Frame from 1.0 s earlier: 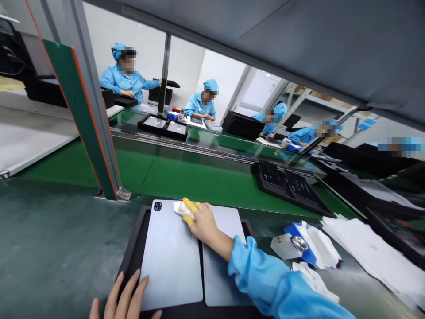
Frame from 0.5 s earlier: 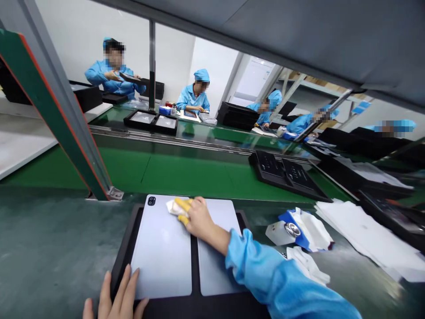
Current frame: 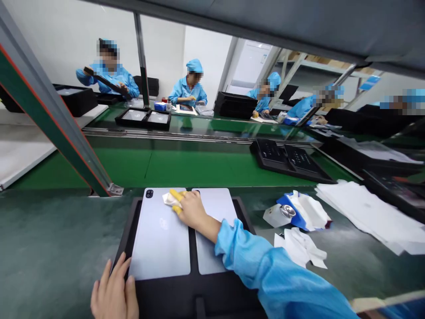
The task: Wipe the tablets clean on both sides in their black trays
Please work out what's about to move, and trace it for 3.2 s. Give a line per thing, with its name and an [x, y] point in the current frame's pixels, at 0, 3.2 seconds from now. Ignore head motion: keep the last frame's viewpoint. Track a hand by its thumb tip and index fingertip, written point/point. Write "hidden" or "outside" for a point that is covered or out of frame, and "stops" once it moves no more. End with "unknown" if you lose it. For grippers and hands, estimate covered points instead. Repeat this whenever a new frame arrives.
white wiping cloth: [170, 199] [221, 220]
silver-backed tablet with black screen: [161, 235] [172, 207]
left hand: [129, 276]/[129, 260] [185, 213]/[183, 194]
right hand: [173, 213]/[170, 202] [204, 227]/[194, 215]

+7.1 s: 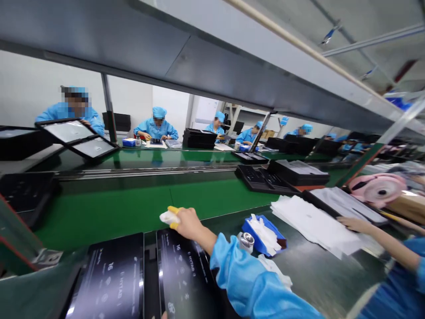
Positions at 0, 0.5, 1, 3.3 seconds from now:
white wiping cloth: [169, 217] outside outside outside
right hand: [173, 225]/[173, 216] [168, 309]/[152, 297] outside outside

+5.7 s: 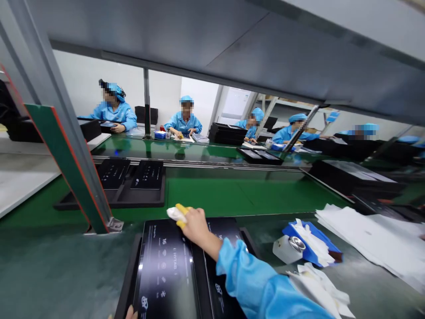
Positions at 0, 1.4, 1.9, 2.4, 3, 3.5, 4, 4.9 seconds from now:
white wiping cloth: [175, 214] [145, 221] [146, 227] outside [169, 262] [175, 257] [173, 264] outside
right hand: [176, 223]/[176, 215] [148, 229]/[149, 219] [151, 241]/[150, 231] outside [179, 280]/[170, 257] [185, 282]/[175, 261] [182, 284]/[173, 264] outside

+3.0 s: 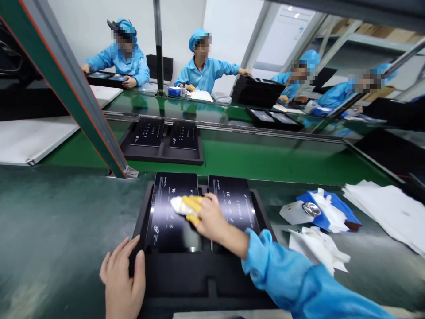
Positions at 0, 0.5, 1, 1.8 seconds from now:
white wiping cloth: [179, 206] [185, 203] [182, 207] [189, 269]
left hand: [139, 255]/[138, 240] [151, 249]/[147, 233] stops
right hand: [187, 219]/[180, 202] [192, 221]/[185, 206] [190, 222]/[183, 207] [199, 280]/[187, 262]

